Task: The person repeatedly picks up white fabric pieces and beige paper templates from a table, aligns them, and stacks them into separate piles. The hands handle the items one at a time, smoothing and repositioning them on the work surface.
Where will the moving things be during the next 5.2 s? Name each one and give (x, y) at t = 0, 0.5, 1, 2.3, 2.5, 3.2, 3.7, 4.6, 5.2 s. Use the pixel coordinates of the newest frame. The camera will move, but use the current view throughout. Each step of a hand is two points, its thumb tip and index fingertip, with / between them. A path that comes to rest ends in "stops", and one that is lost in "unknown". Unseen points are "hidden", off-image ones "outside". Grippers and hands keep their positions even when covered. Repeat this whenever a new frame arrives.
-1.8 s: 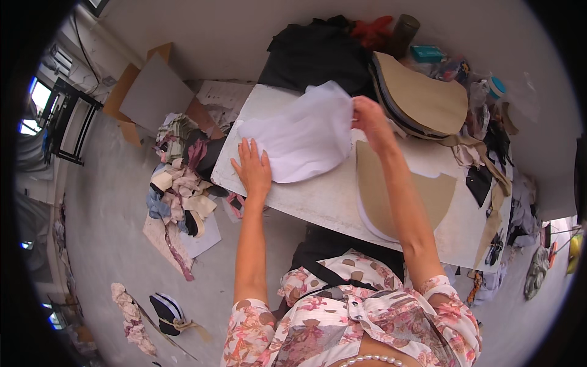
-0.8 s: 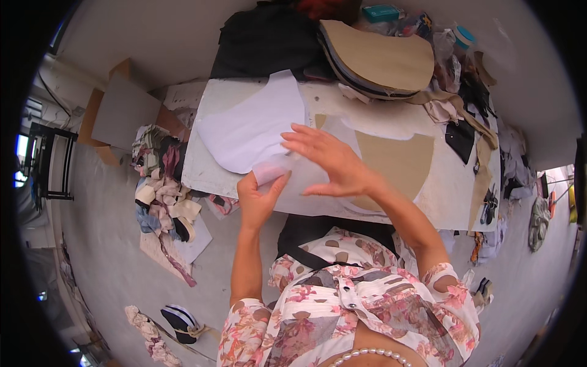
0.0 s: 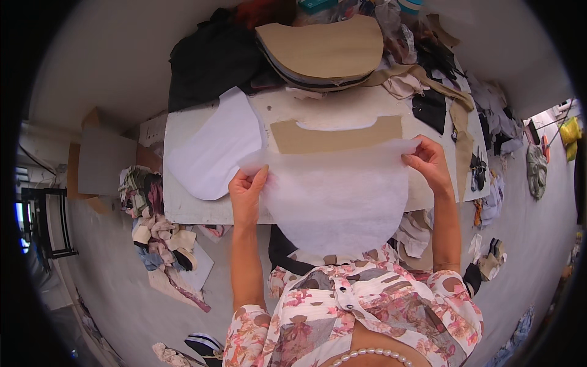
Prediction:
thin white curved fabric piece: (335, 197) (342, 168) (342, 165) (347, 157) (341, 166) stops
beige curved template piece: (323, 51) (323, 51) (323, 51) (323, 51) (323, 51) (323, 51) (323, 51) (323, 42) (307, 106)
left hand: (264, 168)/(266, 165) (284, 143)/(278, 145) (283, 142)/(277, 146) (325, 173)/(326, 145) (328, 188)/(327, 146) (326, 192)/(326, 146) (317, 171)/(308, 132) (281, 119)/(287, 115) (283, 81)/(282, 73)
right hand: (403, 159)/(404, 153) (400, 139)/(401, 141) (396, 136)/(399, 136) (362, 195)/(365, 190) (362, 204)/(363, 197) (356, 214)/(353, 200) (362, 150)/(369, 118) (309, 63)/(310, 59) (313, 85)/(307, 76)

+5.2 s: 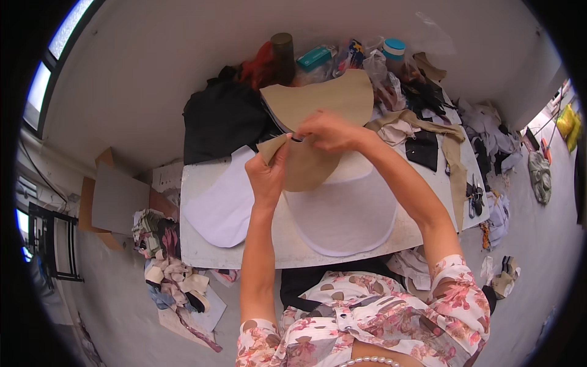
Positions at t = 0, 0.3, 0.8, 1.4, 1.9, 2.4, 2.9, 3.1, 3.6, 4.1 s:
beige curved template piece: (307, 163) (320, 154) (343, 201) (340, 216) (344, 215) (339, 213) stops
left hand: (285, 143)/(284, 135) (259, 153)/(257, 150) (256, 185)/(264, 177) (281, 188)/(282, 192) (292, 186)/(280, 194) (294, 189)/(275, 176) (321, 213)/(309, 184) (312, 221)/(302, 201) (192, 248)/(194, 242) (215, 226)/(202, 219)
right hand: (312, 143)/(306, 135) (373, 136)/(374, 128) (413, 157)/(401, 152) (389, 172)/(385, 178) (383, 175)/(393, 176) (384, 176)/(395, 158) (366, 196)/(369, 171) (329, 185)/(329, 175) (229, 221)/(230, 218) (245, 172)/(244, 177)

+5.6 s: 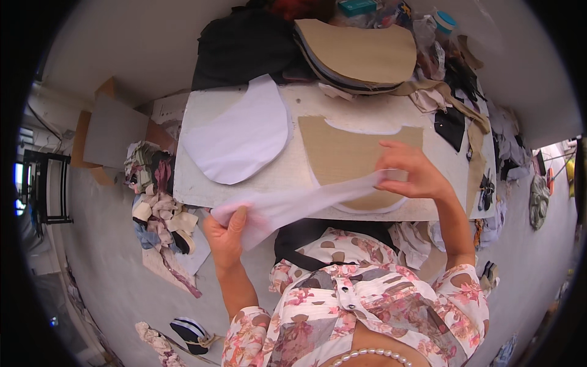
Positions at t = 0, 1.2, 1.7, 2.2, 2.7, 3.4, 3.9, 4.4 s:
thin white curved fabric piece: (298, 204) (357, 169) stops
beige curved template piece: (360, 54) (360, 54) (360, 54) (360, 54) (360, 49) (347, 106) (362, 101) (378, 165)
left hand: (244, 206)/(246, 202) (305, 137)/(297, 140) (325, 146)/(315, 123) (338, 162)/(329, 132) (306, 106)/(315, 105) (324, 76)/(319, 69) (276, 82)/(278, 75) (279, 129)/(287, 121)
right hand: (378, 184)/(378, 174) (409, 141)/(416, 143) (402, 150)/(416, 127) (391, 147)/(399, 124) (344, 64)/(346, 65) (343, 86)/(331, 67) (428, 99)/(429, 93) (451, 137)/(443, 136)

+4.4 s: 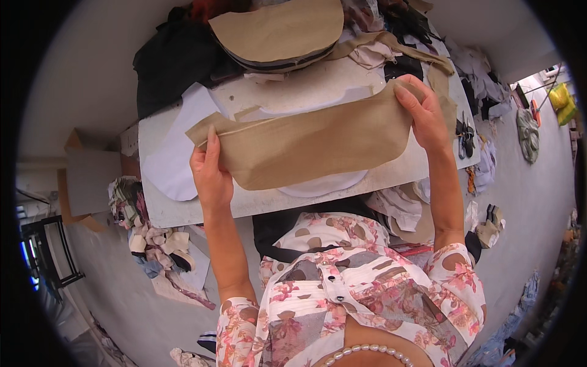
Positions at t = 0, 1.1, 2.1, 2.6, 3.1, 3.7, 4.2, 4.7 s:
thin white curved fabric piece: (174, 158) (174, 158) (174, 158) (174, 158) (177, 154) (181, 72) (264, 179) (257, 195)
left hand: (208, 136)/(215, 125) (250, 121)/(242, 126) (290, 146)/(277, 116) (219, 177)/(213, 162) (161, 189)/(156, 181) (176, 181)/(162, 176) (214, 182)/(232, 167) (215, 209)/(215, 202)
right hand: (399, 88)/(390, 90) (359, 94)/(365, 90) (333, 135)/(336, 102) (220, 142)/(221, 136) (192, 166)/(196, 165) (244, 53)/(241, 63) (285, 213)/(273, 204) (329, 157)/(322, 142)

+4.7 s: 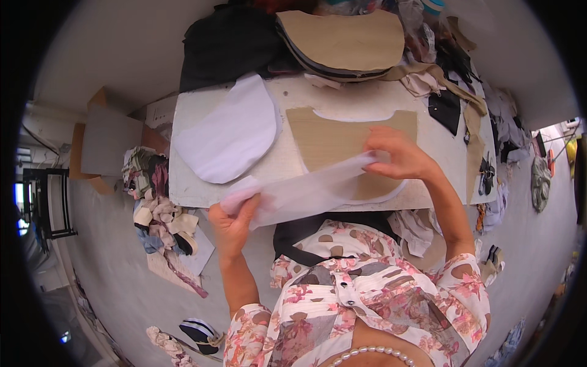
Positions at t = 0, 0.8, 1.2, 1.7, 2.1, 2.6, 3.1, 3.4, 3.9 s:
thin white curved fabric piece: (303, 193) (353, 165) (352, 159) stops
beige curved template piece: (343, 41) (343, 41) (343, 41) (343, 41) (343, 41) (345, 38) (330, 103) (327, 88) (356, 102)
left hand: (255, 197)/(256, 191) (295, 131)/(291, 134) (296, 128)/(290, 133) (321, 141)/(309, 115) (331, 156)/(322, 125) (299, 108)/(303, 102) (301, 70)/(297, 66) (290, 70)/(288, 61) (257, 84)/(261, 77)
right hand: (371, 170)/(368, 155) (411, 136)/(412, 138) (406, 131)/(412, 132) (394, 139)/(407, 112) (379, 142)/(388, 115) (333, 55)/(335, 53) (332, 84)/(316, 58) (375, 74)/(367, 63) (444, 91)/(437, 84)

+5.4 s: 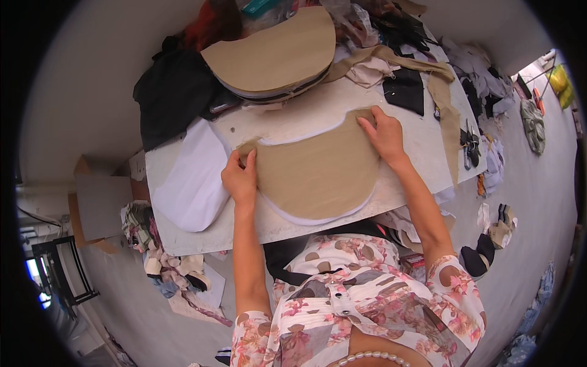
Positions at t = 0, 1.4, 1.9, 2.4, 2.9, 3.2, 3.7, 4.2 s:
beige curved template piece: (315, 174) (299, 180) stops
thin white curved fabric piece: (191, 182) (191, 182) (196, 179) (196, 178) (207, 95) (241, 173) (277, 225) (304, 209)
left hand: (252, 151)/(244, 159) (213, 225)/(208, 216) (170, 225)/(170, 218) (181, 209)/(171, 203) (186, 210)/(173, 205) (195, 231)/(222, 203) (242, 221)/(239, 218) (237, 209)/(236, 204)
right hand: (358, 120)/(370, 116) (208, 199)/(209, 191) (203, 197)/(205, 196) (202, 193)/(204, 192) (234, 78)/(229, 88) (263, 198)/(261, 191) (269, 225)/(241, 200) (380, 165)/(379, 159)

